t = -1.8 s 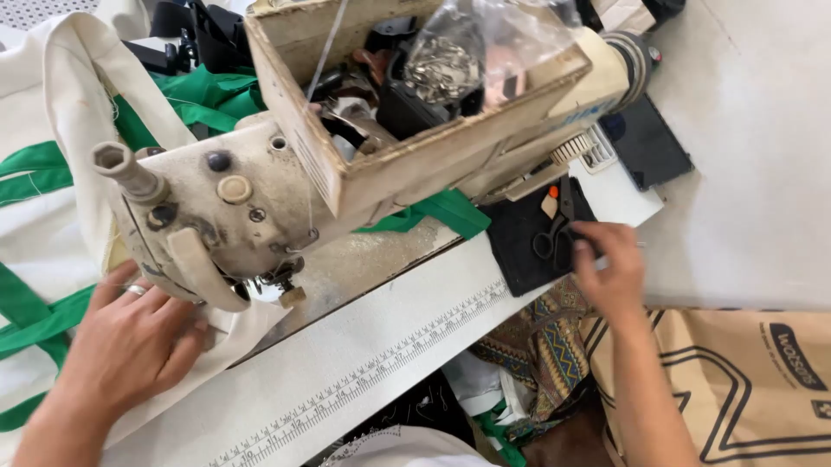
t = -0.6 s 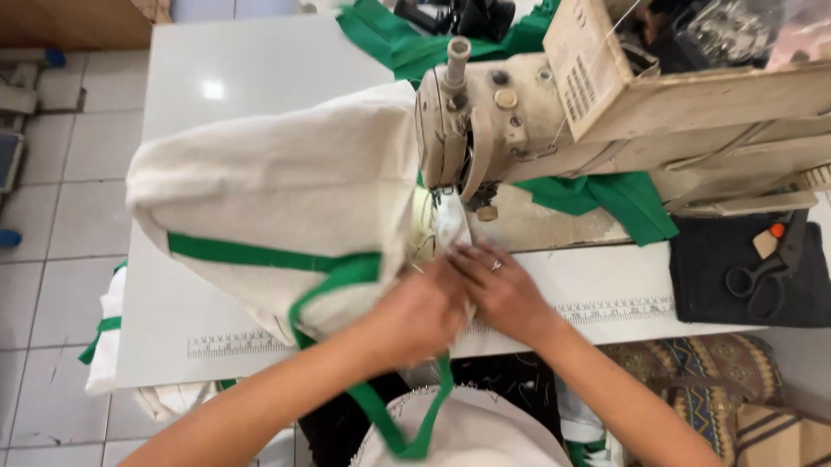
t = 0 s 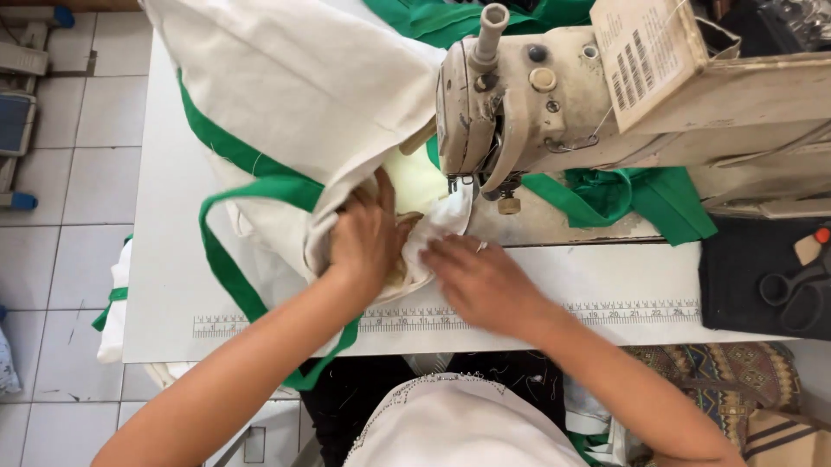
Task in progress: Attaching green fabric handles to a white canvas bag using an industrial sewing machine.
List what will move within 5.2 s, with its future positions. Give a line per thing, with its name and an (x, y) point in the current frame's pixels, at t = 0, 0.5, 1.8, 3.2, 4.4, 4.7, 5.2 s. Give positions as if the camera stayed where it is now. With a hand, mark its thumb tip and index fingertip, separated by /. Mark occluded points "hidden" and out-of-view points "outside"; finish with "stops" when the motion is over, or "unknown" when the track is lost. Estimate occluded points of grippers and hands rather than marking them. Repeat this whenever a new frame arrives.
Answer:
white canvas bag with green handles: (312, 136) (324, 167) (325, 183) (319, 183) (323, 176) (301, 204) (302, 178)
left hand: (413, 225)/(377, 173) (382, 284)/(385, 267) (412, 262)/(414, 284) (423, 270)/(411, 268) (403, 300)/(401, 281) (459, 322)/(460, 325) (447, 225)/(426, 201)
right hand: (438, 275)/(416, 254) (446, 236)/(448, 229) (432, 244)/(433, 224) (438, 238)/(449, 244) (428, 234)/(436, 244) (464, 290)/(448, 271) (459, 283)/(442, 267)

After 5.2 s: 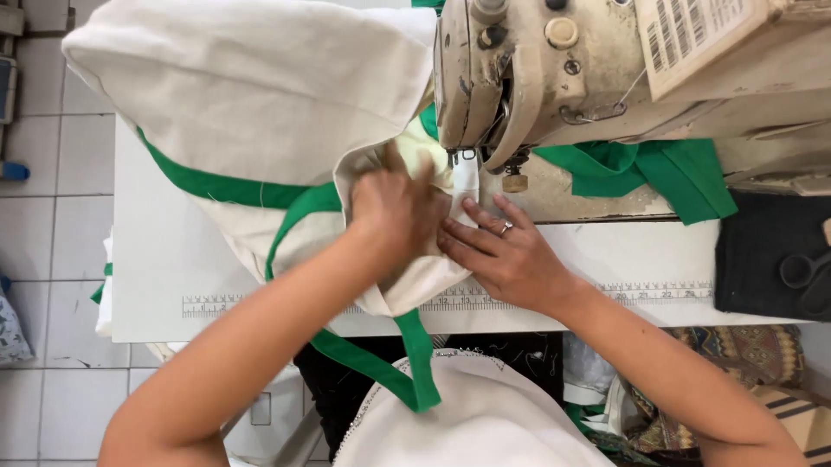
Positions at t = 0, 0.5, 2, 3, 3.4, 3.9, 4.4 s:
white canvas bag with green handles: (286, 149) (279, 157) (282, 138) (281, 136) (280, 144) (272, 133) (287, 148)
left hand: (444, 198)/(422, 173) (435, 216)/(439, 217) (447, 195)/(440, 206) (451, 208)/(437, 177) (449, 214)/(444, 199) (449, 232)/(451, 217) (467, 236)/(464, 216)
right hand: (456, 260)/(437, 244) (468, 255)/(447, 242) (483, 192)/(463, 184) (464, 213)/(454, 181) (463, 218)/(449, 182) (468, 227)/(463, 183) (465, 212)/(469, 178)

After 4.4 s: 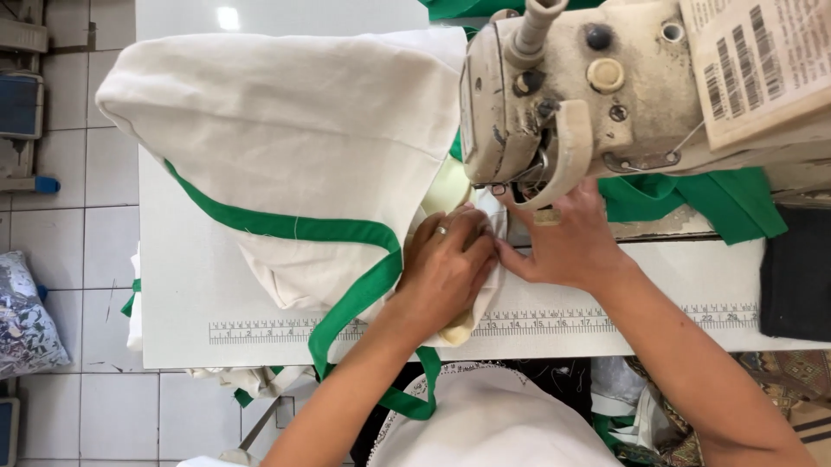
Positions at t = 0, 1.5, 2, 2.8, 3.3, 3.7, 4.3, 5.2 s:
white canvas bag with green handles: (312, 175) (303, 137) (307, 132) (376, 336) (321, 289) (306, 256) (312, 262) (311, 268)
bunch of green fabric pieces: (688, 198) (688, 198) (697, 208) (700, 215) stops
left hand: (497, 258)/(494, 237) (487, 222)/(490, 199) (403, 274)/(384, 187) outside/(519, 433) (471, 212)/(406, 238) (439, 209)/(416, 177) (470, 296)/(447, 284) (450, 303)/(450, 286)
right hand: (496, 236)/(500, 200) (554, 188)/(568, 175) (634, 177)/(654, 171) (573, 280)/(550, 235) (502, 333)/(468, 319) (477, 329)/(453, 316) (492, 237)/(473, 237) (463, 239)/(474, 228)

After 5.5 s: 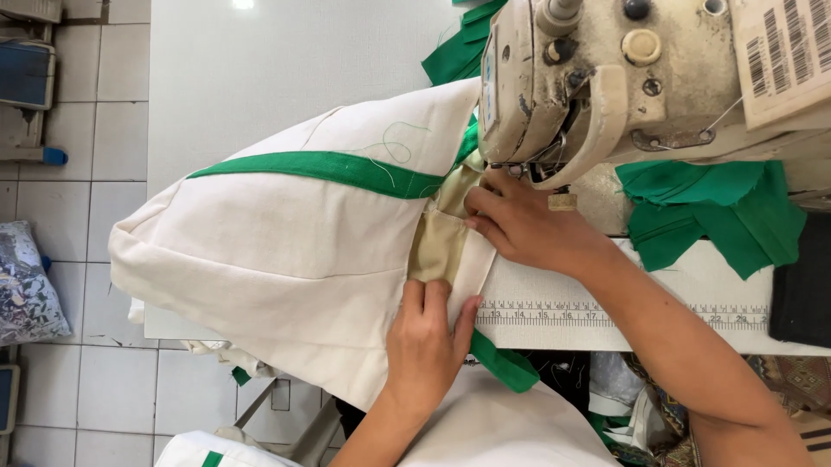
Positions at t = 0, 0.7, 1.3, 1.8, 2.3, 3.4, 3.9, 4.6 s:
white canvas bag with green handles: (318, 240) (313, 243) (328, 255) (336, 258) (333, 247) (331, 228) (337, 217) (353, 282)
left hand: (474, 296)/(446, 298) (436, 295)/(450, 293) (477, 330)/(479, 322) (514, 287)/(509, 226) (504, 251)/(505, 231) (499, 228)/(503, 197) (496, 217)/(499, 186) (456, 396)/(441, 383)
right hand: (470, 220)/(477, 214) (465, 220)/(473, 221) (489, 295)/(466, 266) (505, 294)/(493, 283) (490, 200)/(500, 170) (499, 172)/(518, 170) (491, 230)/(493, 203) (519, 265)/(491, 235)

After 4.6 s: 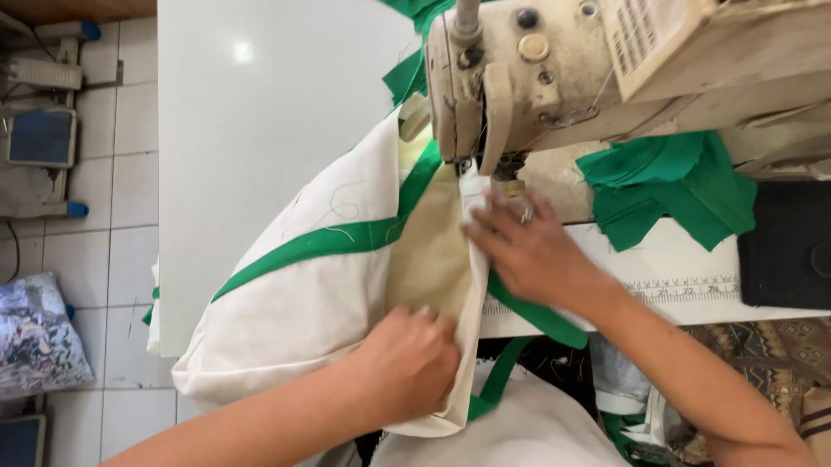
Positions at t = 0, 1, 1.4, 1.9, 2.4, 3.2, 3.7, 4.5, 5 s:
white canvas bag with green handles: (344, 279) (349, 281) (345, 271) (350, 268) (347, 272) (342, 271) (344, 268) (346, 262) (351, 257)
left hand: (448, 378)/(434, 369) (442, 235)/(450, 217) (473, 193)/(463, 203) (458, 194)/(454, 183) (459, 221)/(465, 214) (461, 219)/(464, 209) (459, 219)/(461, 207) (457, 215)/(466, 189) (458, 207)/(465, 183)
right hand: (494, 250)/(465, 225) (471, 202)/(465, 181) (478, 195)/(473, 185) (474, 208)/(465, 185) (474, 219)/(470, 201) (470, 225)/(463, 204) (471, 211)/(462, 189) (466, 201)/(475, 173) (475, 198)/(496, 141)

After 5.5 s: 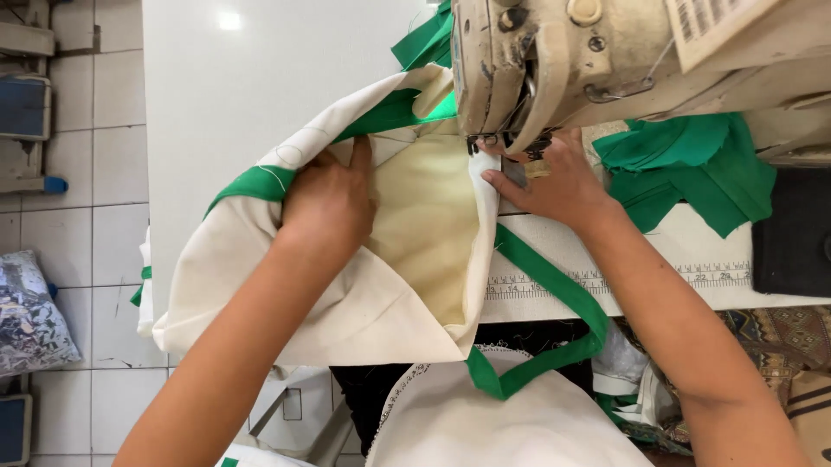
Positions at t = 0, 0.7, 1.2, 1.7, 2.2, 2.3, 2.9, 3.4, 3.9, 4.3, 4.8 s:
white canvas bag with green handles: (338, 233) (342, 213) (343, 216) (338, 214) (315, 194) (339, 280) (412, 306) (366, 280) (347, 254) stops
left hand: (367, 202)/(352, 137) (355, 33)/(351, 43) (454, 124)/(448, 124) (423, 187)/(430, 152) (306, 166)/(292, 171) (380, 295)/(368, 303) (367, 256)/(371, 212) (261, 209)/(225, 201) (462, 287)/(492, 262) (392, 203)/(415, 184) (463, 302)/(437, 282)
right hand: (488, 172)/(492, 140) (472, 244)/(458, 224) (467, 242)/(452, 229) (468, 244)/(451, 227) (473, 252)/(451, 235) (480, 250)/(454, 238) (484, 274)/(471, 251) (484, 273)/(481, 253) (473, 276)/(451, 240) (474, 300)/(452, 225) (490, 194)/(455, 197)

